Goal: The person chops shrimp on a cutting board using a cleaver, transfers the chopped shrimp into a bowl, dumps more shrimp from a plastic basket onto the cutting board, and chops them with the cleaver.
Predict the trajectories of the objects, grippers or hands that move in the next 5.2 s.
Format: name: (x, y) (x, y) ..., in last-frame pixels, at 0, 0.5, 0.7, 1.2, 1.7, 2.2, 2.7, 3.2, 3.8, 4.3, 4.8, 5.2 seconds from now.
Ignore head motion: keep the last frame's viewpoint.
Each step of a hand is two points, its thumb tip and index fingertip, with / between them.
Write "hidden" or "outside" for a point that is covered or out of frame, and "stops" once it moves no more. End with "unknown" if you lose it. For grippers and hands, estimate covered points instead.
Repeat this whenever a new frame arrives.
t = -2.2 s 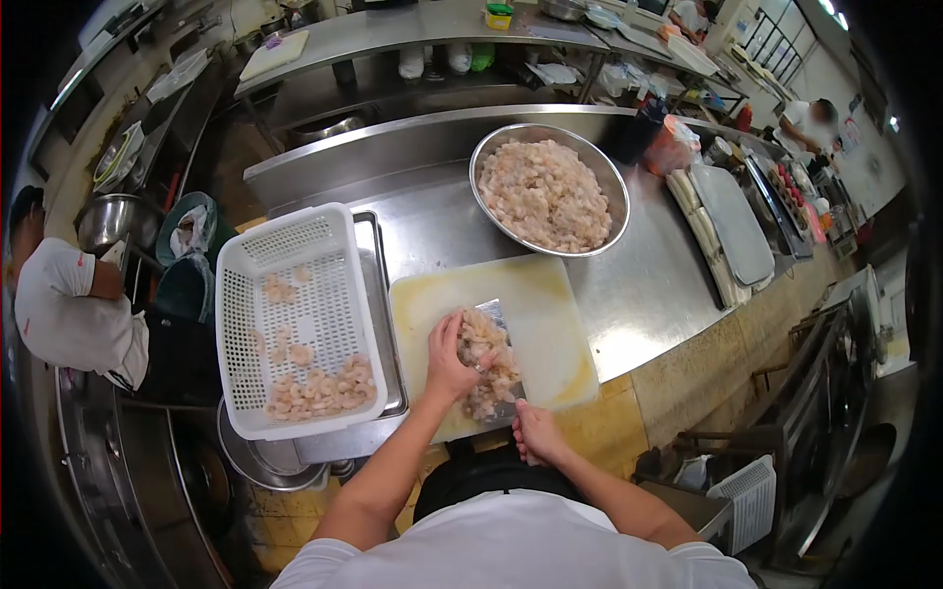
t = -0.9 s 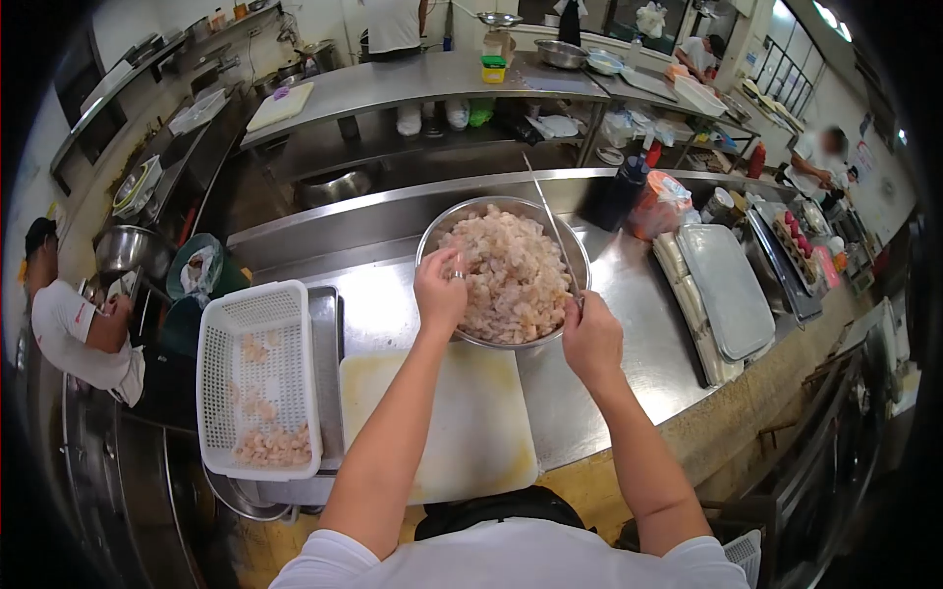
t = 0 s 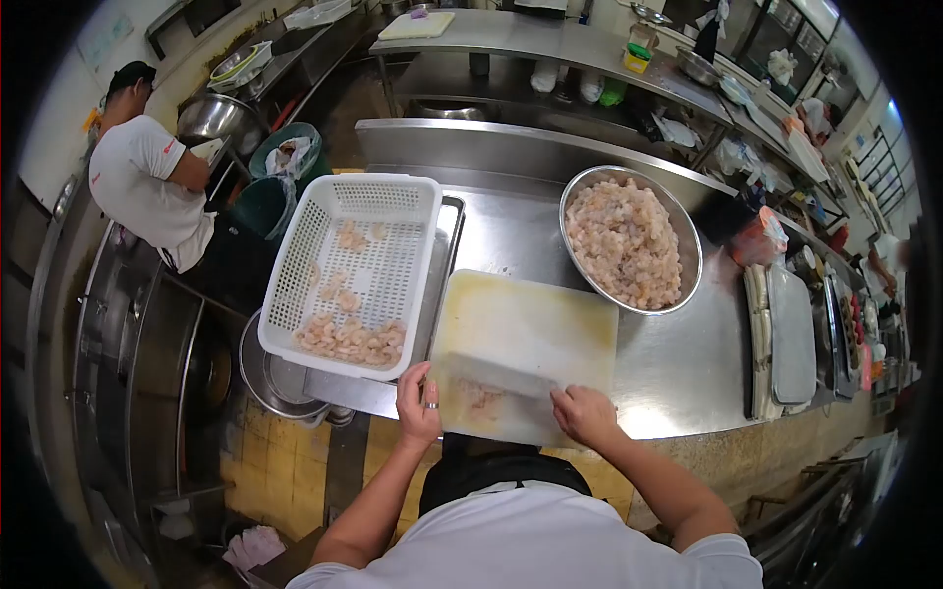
steel cleaver: (504, 378) (566, 394) (555, 397) (497, 407) (519, 386) (705, 325) (659, 327) (531, 355) (527, 360) (547, 365) (572, 371) (590, 378)
small clump of chopped shrimp: (479, 402) (480, 400) (478, 398) (472, 396) (505, 354) hidden hidden hidden hidden hidden hidden hidden
left hand: (434, 383)/(426, 366) (486, 411)/(471, 368) (483, 411)/(467, 369) (478, 410)/(450, 366) (521, 361)/(500, 321) (679, 204)/(655, 170) (555, 236)/(543, 228) (468, 409)/(469, 397) (464, 399)/(459, 393) (454, 410)/(457, 389) (484, 395)/(487, 390) (665, 254)/(670, 236)
right hand: (559, 405)/(558, 399) (585, 437)/(578, 458) (571, 443)/(562, 463) (515, 449)/(512, 465) (528, 435)/(522, 453) (698, 398)/(679, 412) (669, 391)/(658, 409) (564, 400)/(569, 411) (552, 408)/(556, 418) (568, 415)/(571, 423) (589, 420)/(590, 422) (609, 424)/(608, 431)

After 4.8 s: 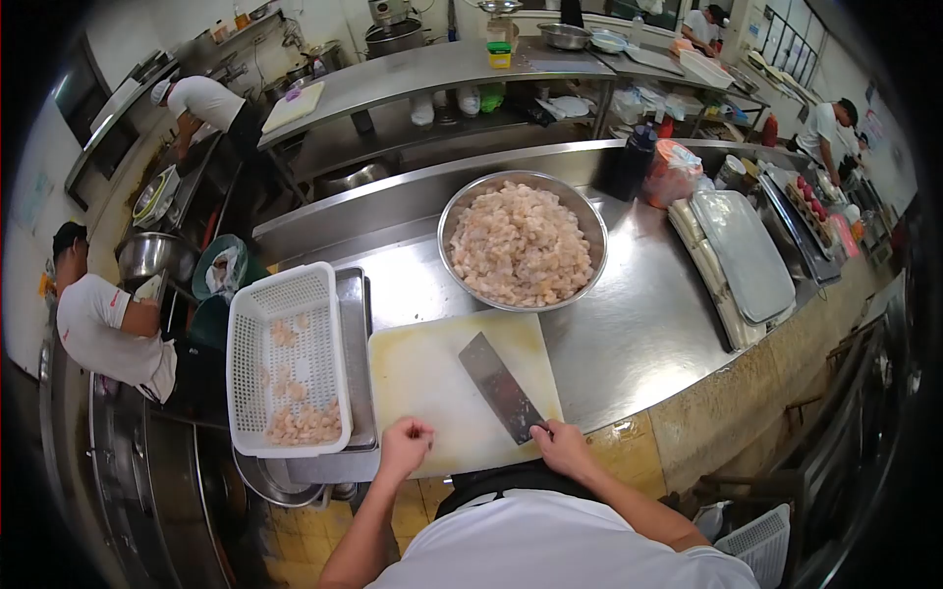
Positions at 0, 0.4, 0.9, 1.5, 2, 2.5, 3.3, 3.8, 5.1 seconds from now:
steel cleaver: (501, 389) (521, 389) (541, 371) (468, 381) (471, 399) (465, 408) (454, 397) (436, 400) (454, 371)
white plastic basket: (289, 359) (289, 359) (289, 359) (289, 359) (289, 359) (289, 359) (289, 359) (289, 359) (284, 335)
pile of whole peeled shrimp: (305, 426) (305, 426) (305, 426) (305, 426) (305, 426) (305, 426) (305, 426) (305, 426) (286, 412)
left hand: (428, 437)/(428, 432) (523, 251)/(520, 231) (447, 394)/(440, 382) (301, 425)/(287, 421) (291, 394)/(287, 397) (298, 336)/(289, 332) (309, 395)/(307, 390) (290, 374)/(282, 371) (244, 399)/(246, 372)
right hand: (533, 429)/(540, 429) (556, 426)/(562, 431) (573, 410)/(578, 412) (502, 423)/(511, 426) (495, 450)/(505, 452) (480, 462)/(495, 462) (476, 447)/(489, 453) (462, 450)/(475, 454) (503, 463)/(496, 438)

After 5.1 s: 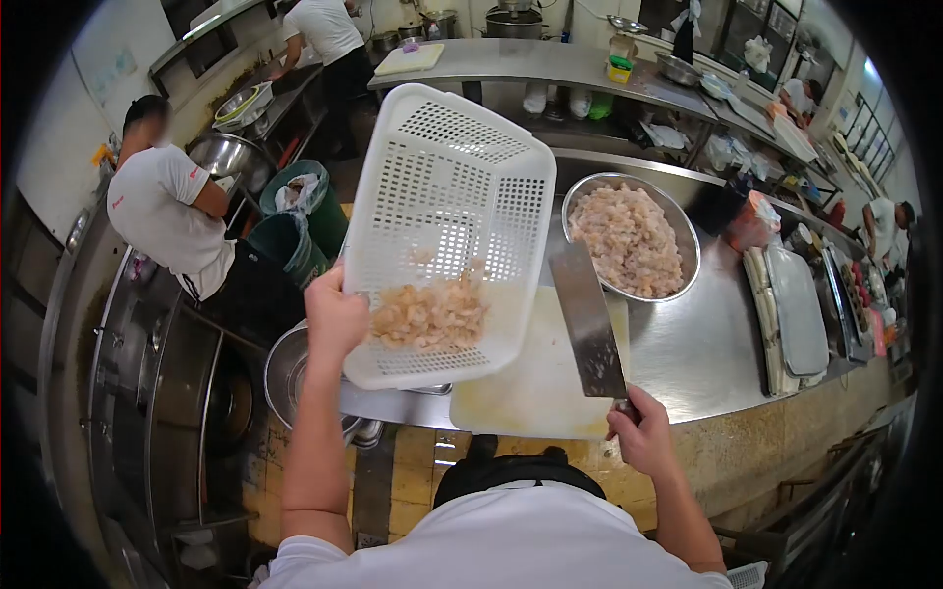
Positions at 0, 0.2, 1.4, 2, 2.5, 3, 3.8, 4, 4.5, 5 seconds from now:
steel cleaver: (588, 321) (578, 312) (527, 354) (569, 359) (557, 332) (564, 335) (555, 333) (542, 315) (563, 312) (550, 328)
white plastic basket: (445, 239) (495, 246) (520, 257) (529, 260) (546, 251) (556, 240) (545, 237) (551, 230) (535, 226) (529, 224)
pile of whole peeled shrimp: (429, 314) (466, 318) (516, 309) (510, 323) (512, 331) (535, 360) stops
left hand: (359, 296)/(371, 269) (418, 298)/(431, 270) (466, 291)/(448, 308) (465, 301)/(452, 309) (458, 328)/(453, 329) (459, 336)/(448, 345) (443, 338)/(430, 354) (444, 340)/(431, 356) (433, 339)/(418, 353) (428, 338)/(424, 350)
right hand: (610, 416)/(608, 392) (620, 400)/(613, 364) (585, 419)/(560, 389) (620, 414)/(602, 389) (606, 379)/(591, 360) (606, 380)/(595, 369) (618, 366)/(593, 352) (607, 361)/(582, 344) (637, 376)/(616, 353) (617, 380)/(593, 363)

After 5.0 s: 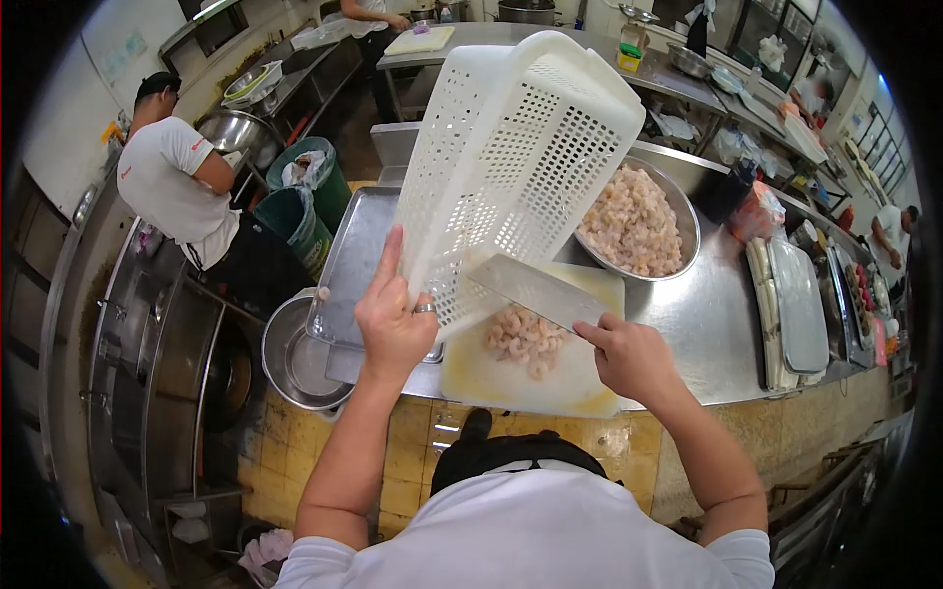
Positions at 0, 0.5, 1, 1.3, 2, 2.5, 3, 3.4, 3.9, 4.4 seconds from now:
steel cleaver: (538, 293) (534, 283) (574, 329) (529, 281) (565, 335) (552, 346) (540, 336) (529, 338) (552, 341) (581, 332)
white plastic basket: (513, 180) (521, 182) (511, 186) (523, 181) (369, 188) (390, 236) (391, 244) (398, 242) stops
left hand: (412, 291)/(407, 302) (417, 294)/(405, 310) (404, 299)/(398, 311) (411, 298)/(397, 315) (288, 234)/(294, 218) (324, 240)/(326, 242) (330, 292)/(324, 282) (339, 297)/(336, 289) (316, 338)/(317, 335) (510, 321)/(507, 304)
right hand: (605, 350)/(581, 331) (603, 335)/(578, 316) (640, 363)/(612, 351) (592, 337)/(569, 317) (617, 406)/(606, 380) (579, 429)/(581, 398) (559, 418)/(566, 385) (549, 418)/(554, 389) (583, 408)/(579, 384) (620, 394)/(613, 372)

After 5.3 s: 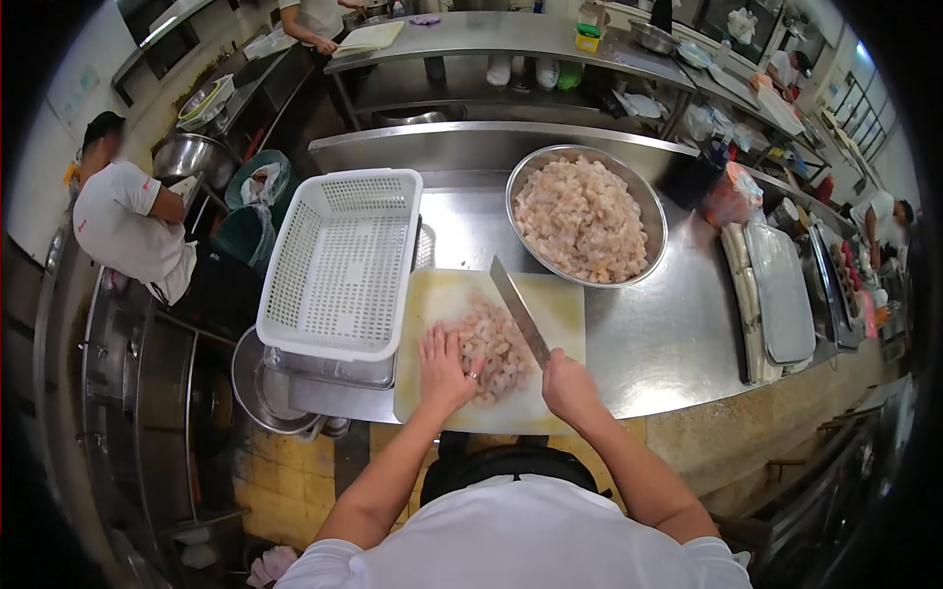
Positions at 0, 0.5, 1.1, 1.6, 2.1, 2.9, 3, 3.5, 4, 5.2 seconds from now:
steel cleaver: (520, 312) (503, 312) (509, 310) (528, 311) (519, 308) (498, 302) (499, 315) (506, 314) (539, 314) (509, 307)
left hand: (480, 362)/(454, 328) (475, 365)/(449, 330) (458, 345)/(433, 318) (485, 320)/(484, 313) (484, 341)/(479, 324) (467, 346)/(452, 322) (467, 345)/(453, 322) (464, 328)/(449, 309) (493, 308)/(486, 294) (484, 341)/(479, 326)
right hand: (548, 365)/(556, 368) (534, 366)/(540, 367) (540, 367)/(547, 370) (555, 362)/(559, 362) (550, 358)/(559, 359) (536, 361)/(541, 359) (531, 364)/(539, 363) (542, 362)/(550, 363) (566, 371)/(572, 373) (538, 367)/(548, 370)

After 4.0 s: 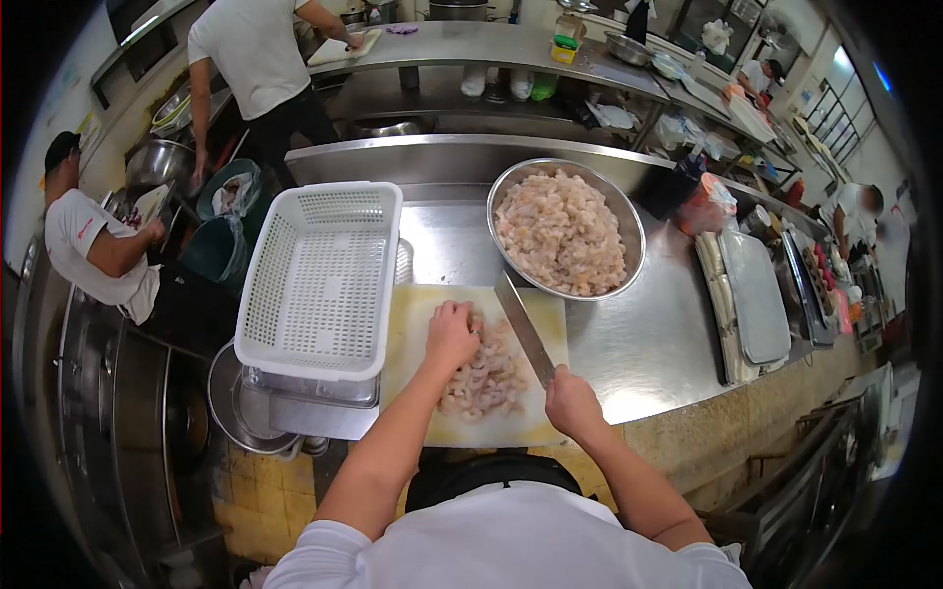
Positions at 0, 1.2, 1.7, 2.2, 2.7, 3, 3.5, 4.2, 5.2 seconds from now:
steel cleaver: (525, 328) (496, 323) (491, 332) (485, 325) (486, 324) (487, 314) (493, 331) (502, 331) (474, 333)
left hand: (477, 324)/(469, 309) (469, 356)/(464, 342) (469, 356)/(462, 343) (459, 364)/(447, 345) (452, 373)/(432, 350) stops
right hand: (554, 384)/(559, 385) (526, 381)/(536, 384) (518, 382)/(527, 385) (514, 380)/(523, 384) (513, 378)/(524, 383) (515, 373)/(526, 376) (521, 380)/(533, 385) (531, 381)/(542, 387) (506, 385)/(514, 386)

